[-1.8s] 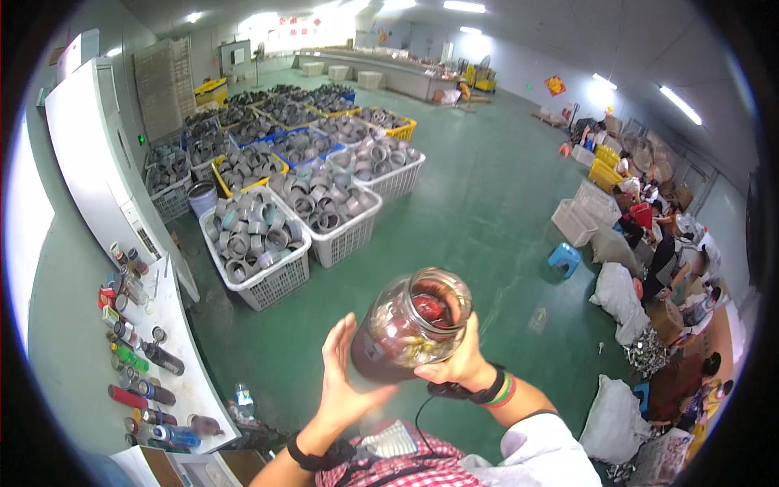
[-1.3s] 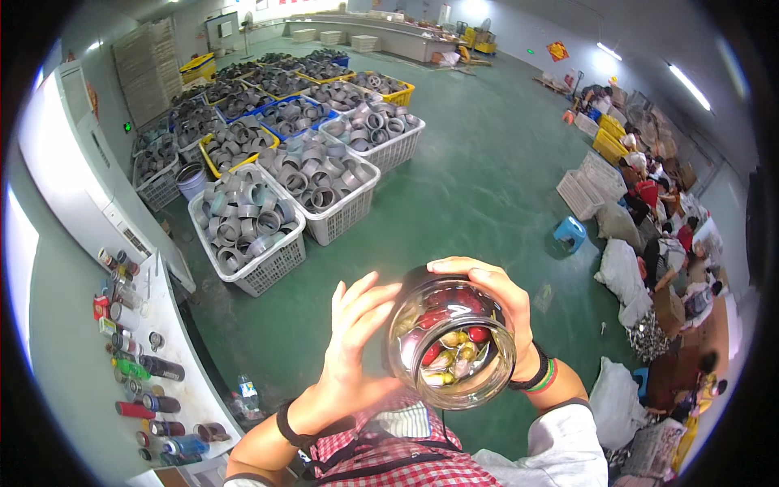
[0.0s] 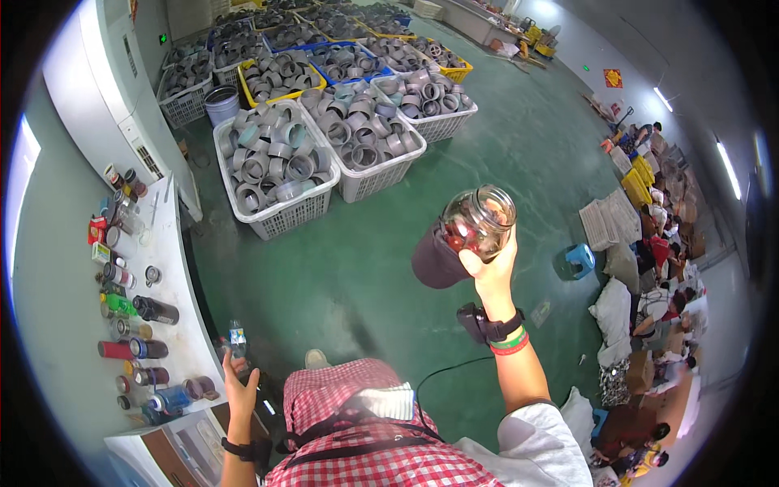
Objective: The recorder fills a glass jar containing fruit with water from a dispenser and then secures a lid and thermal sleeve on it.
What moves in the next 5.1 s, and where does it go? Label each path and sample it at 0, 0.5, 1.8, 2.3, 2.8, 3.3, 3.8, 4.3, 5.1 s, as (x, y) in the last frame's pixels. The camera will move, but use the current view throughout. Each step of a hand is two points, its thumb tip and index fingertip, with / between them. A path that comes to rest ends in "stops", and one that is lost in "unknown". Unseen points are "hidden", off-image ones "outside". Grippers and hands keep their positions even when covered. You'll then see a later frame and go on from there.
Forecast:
glass jar with black sleeve: (463, 236) (469, 241) (557, 348) (630, 323) (671, 311) (688, 342) (704, 368) (698, 369) (716, 343)
left hand: (256, 372)/(229, 348) (263, 380)/(237, 358) (252, 393)/(246, 387) (245, 399)/(239, 392) (251, 378)/(245, 372) (259, 359)/(254, 352) (256, 360)/(247, 346) (258, 354)/(245, 334) (256, 362)/(249, 358)
right hand: (460, 252)/(488, 201) (471, 259)/(493, 202) (522, 381)/(611, 280) (649, 374)/(683, 319) (671, 373)/(715, 325) (653, 398)/(725, 362) unknown

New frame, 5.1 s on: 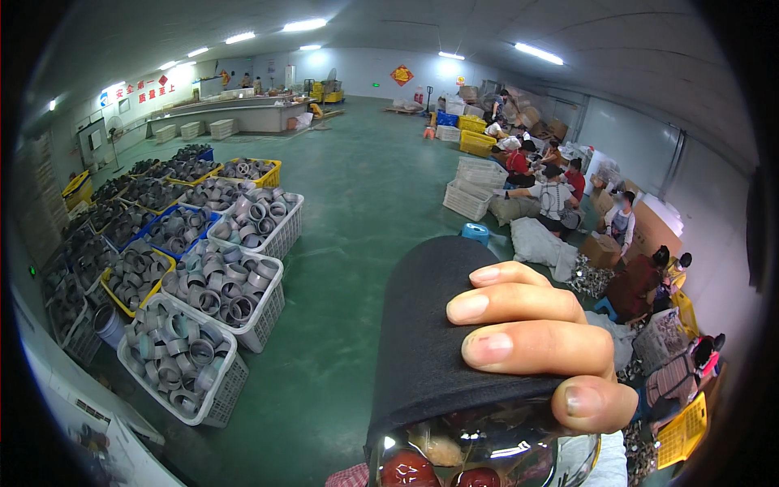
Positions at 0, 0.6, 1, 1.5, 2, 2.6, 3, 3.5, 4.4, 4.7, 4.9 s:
glass jar with black sleeve: (469, 392) (456, 384) (450, 403) (397, 409) (228, 442) (165, 404) (161, 420) outside outside outside outside
left hand: outside outside outside outside outside outside outside (457, 468)/(465, 473) (475, 454)/(481, 454) (455, 441)/(463, 441) (456, 445)/(464, 444)
right hand: (429, 460)/(559, 400) (444, 453)/(564, 385) (453, 469)/(556, 415) (448, 465)/(476, 419) (269, 471)/(224, 444) (205, 439)/(138, 367) (166, 422)/(140, 400) outside outside unknown

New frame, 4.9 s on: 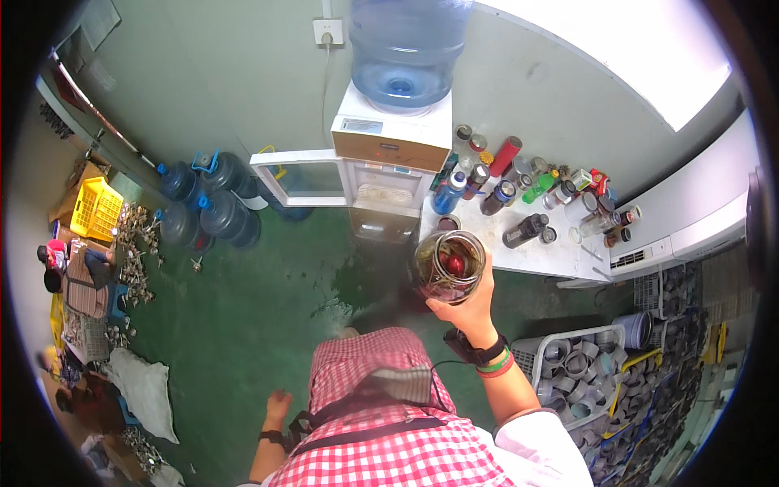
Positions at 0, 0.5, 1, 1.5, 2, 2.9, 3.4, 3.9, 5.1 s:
glass jar with black sleeve: (446, 269) (448, 236) (343, 271) (164, 318) (208, 391) outside outside hidden hidden
left hand: (291, 394)/(283, 388) (315, 306)/(316, 284) (291, 327)/(373, 284) (227, 398)/(175, 318) (296, 410)/(196, 415) outside unknown
right hand: (425, 303)/(464, 238) (454, 277)/(460, 182) (411, 319)/(290, 187) (229, 418)/(153, 221) (266, 461)/(158, 335) outside/(168, 455) unknown

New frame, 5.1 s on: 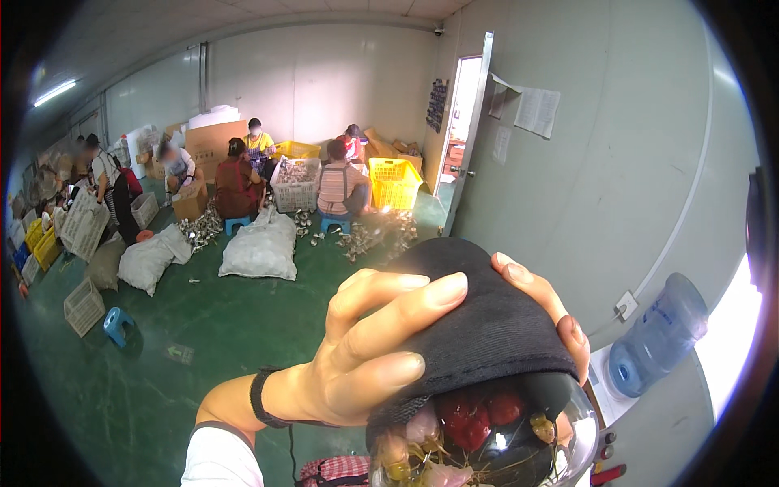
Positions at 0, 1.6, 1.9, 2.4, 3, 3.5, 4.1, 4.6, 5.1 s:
glass jar with black sleeve: (478, 377) (478, 380) (481, 381) (478, 388) (471, 391) (461, 399) (467, 412) (453, 429) (451, 433)
left hand: (436, 369)/(416, 350) (442, 374)/(406, 355) (439, 376)/(407, 358) (436, 389)/(402, 364) (422, 392)/(398, 369) (429, 422)/(414, 377) (441, 435)/(431, 376) (428, 438)/(435, 384) (433, 455)/(440, 393)
right hand: (562, 323)/(472, 275) (562, 328)/(479, 274) (560, 341)/(502, 280) unknown

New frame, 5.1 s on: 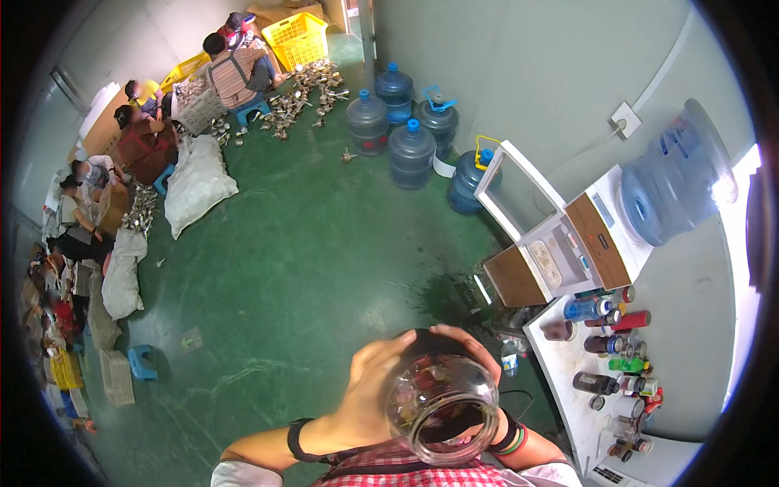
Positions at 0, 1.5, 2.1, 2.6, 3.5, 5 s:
glass jar with black sleeve: (441, 397) (542, 421) (539, 424) (583, 421) (541, 443) (590, 357)
left hand: (431, 413)/(402, 353) outside (388, 430)/(377, 402) (403, 391)/(412, 371) (409, 389)/(428, 365) (503, 402)/(504, 386)
right hand: (418, 423)/(466, 342) (570, 391)/(539, 372) (487, 473)/(516, 429) (479, 479)/(514, 391) (439, 440)/(504, 381) (551, 369)/(573, 373)

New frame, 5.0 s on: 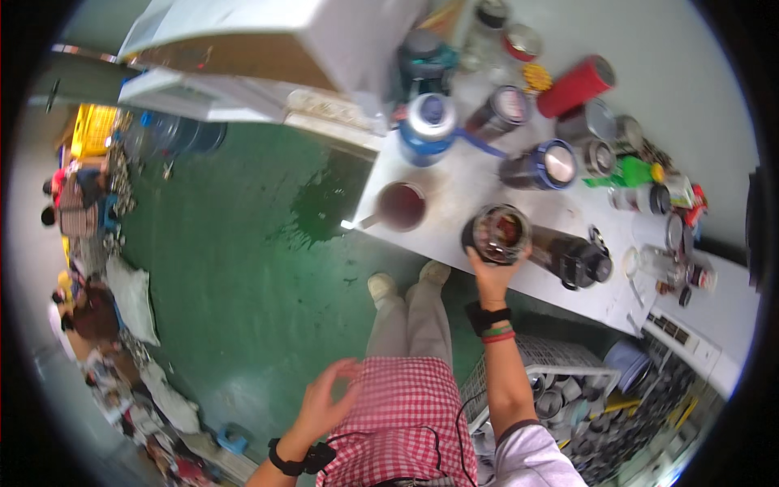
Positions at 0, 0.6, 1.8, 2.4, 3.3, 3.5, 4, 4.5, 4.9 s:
glass jar with black sleeve: (497, 234) (497, 252) (497, 252) (497, 252) (499, 246) (498, 246) (510, 247) (503, 244) (501, 262)
round metal jar lid with strap: hidden (557, 295) (544, 323) (504, 272) (594, 267) (587, 267) (518, 256) (444, 283) (436, 255)
left hand: (358, 387)/(351, 361) (384, 362)/(377, 344) (530, 354)/(523, 308) (438, 291)/(403, 240) (470, 286)/(495, 233) (459, 283)/(497, 243) (396, 275)/(374, 232) (391, 307)/(387, 272) (429, 274)/(402, 242)
right hand: (468, 250)/(519, 230) (536, 295)/(561, 281) (557, 328)/(545, 312) (455, 295)/(501, 250) (432, 266)/(476, 225) (434, 264)/(474, 224) (438, 284)/(497, 232) (453, 273)/(512, 224) (460, 292)/(511, 243)

